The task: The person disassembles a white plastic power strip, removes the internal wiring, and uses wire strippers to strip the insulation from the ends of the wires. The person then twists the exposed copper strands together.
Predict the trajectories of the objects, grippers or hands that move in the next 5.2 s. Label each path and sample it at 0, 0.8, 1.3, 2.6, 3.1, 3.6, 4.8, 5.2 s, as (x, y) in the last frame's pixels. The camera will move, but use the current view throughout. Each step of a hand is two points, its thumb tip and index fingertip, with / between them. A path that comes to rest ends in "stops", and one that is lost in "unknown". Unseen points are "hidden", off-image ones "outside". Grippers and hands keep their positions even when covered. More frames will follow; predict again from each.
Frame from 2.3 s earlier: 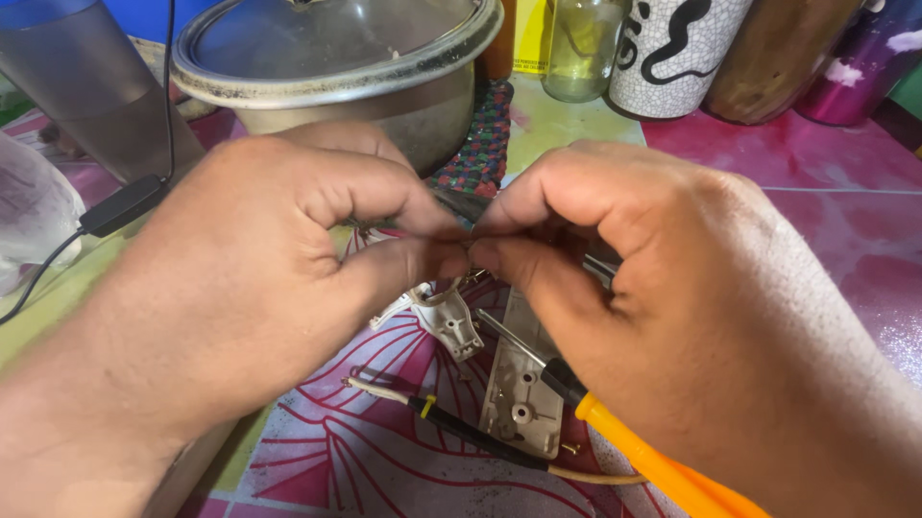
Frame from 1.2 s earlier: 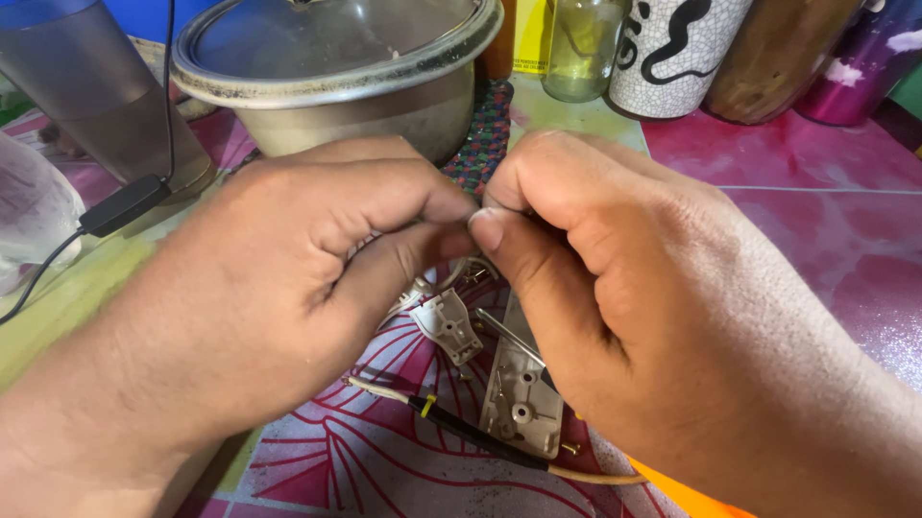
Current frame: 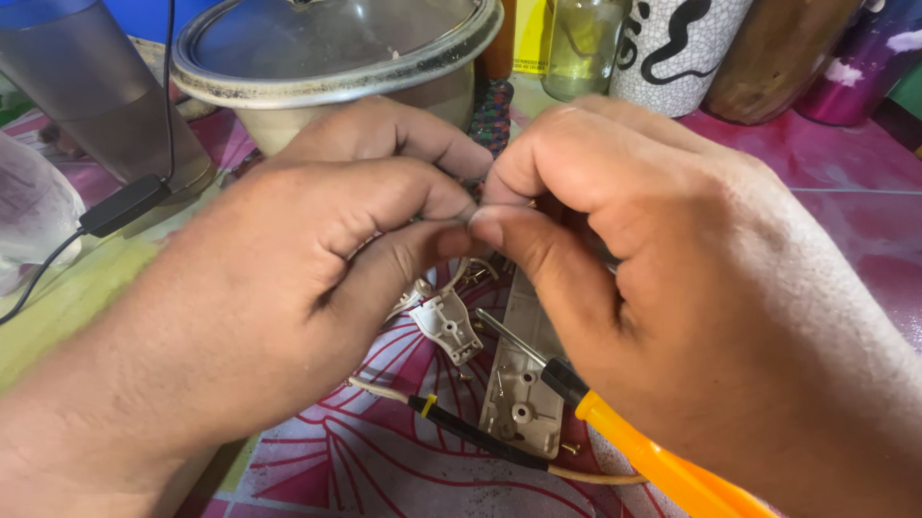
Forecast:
thin beige wire with bare copper end: (462, 268) (482, 247) (473, 273) (483, 256) (475, 243) (488, 252) (483, 252) (478, 253)
left hand: (438, 235)/(459, 234) (464, 285)/(457, 250) (420, 264)/(469, 249) (475, 293)/(448, 258) (430, 274)/(443, 251) (419, 264)/(476, 245) (432, 276)/(449, 260) (421, 273)/(464, 243)
right hand: (503, 230)/(520, 214) (507, 261)/(539, 276) (503, 264)/(507, 218) (522, 249)/(546, 286) (490, 274)/(483, 234) (507, 218)/(563, 246) (531, 171)/(529, 199) (503, 230)/(532, 222)

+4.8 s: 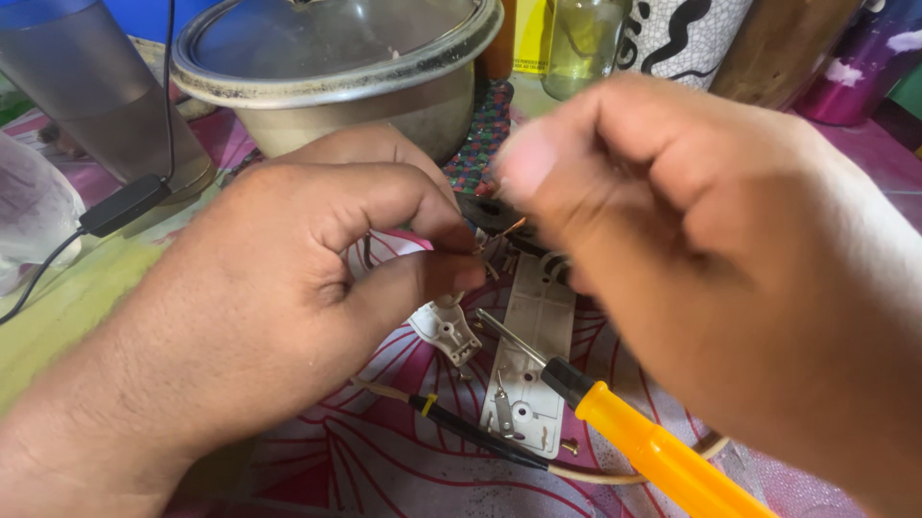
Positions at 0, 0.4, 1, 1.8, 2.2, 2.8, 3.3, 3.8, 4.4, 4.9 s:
left hand: (430, 275)/(447, 259) (419, 273)/(462, 243) (423, 268)/(474, 242) (475, 302)/(442, 265) (480, 309)/(451, 267) (421, 271)/(452, 254) (444, 279)/(472, 252) (478, 305)/(444, 266) (465, 287)/(446, 262) (426, 283)/(452, 263)
right hand: (528, 170)/(527, 198) (501, 230)/(530, 222) (496, 211)/(564, 231) (510, 220)/(575, 285) (515, 214)/(579, 292) (510, 240)/(513, 239) (514, 216)/(571, 252) (524, 221)/(569, 280) (548, 167)/(538, 229) (497, 249)/(501, 241)

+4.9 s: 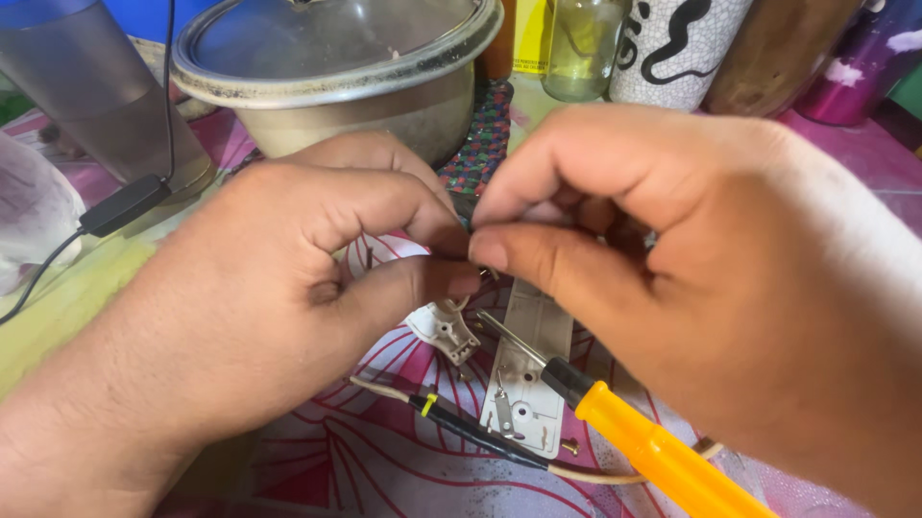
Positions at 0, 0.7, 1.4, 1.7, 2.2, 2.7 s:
left hand: (423, 282)/(450, 263) (461, 297)/(443, 270) (473, 304)/(426, 281) (473, 306)/(444, 275) (464, 289)/(432, 256) (453, 257)/(445, 248)
right hand: (494, 248)/(498, 240) (511, 215)/(578, 258) (529, 156)/(565, 265) (523, 203)/(583, 272) (489, 251)/(494, 239) (511, 218)/(534, 189)

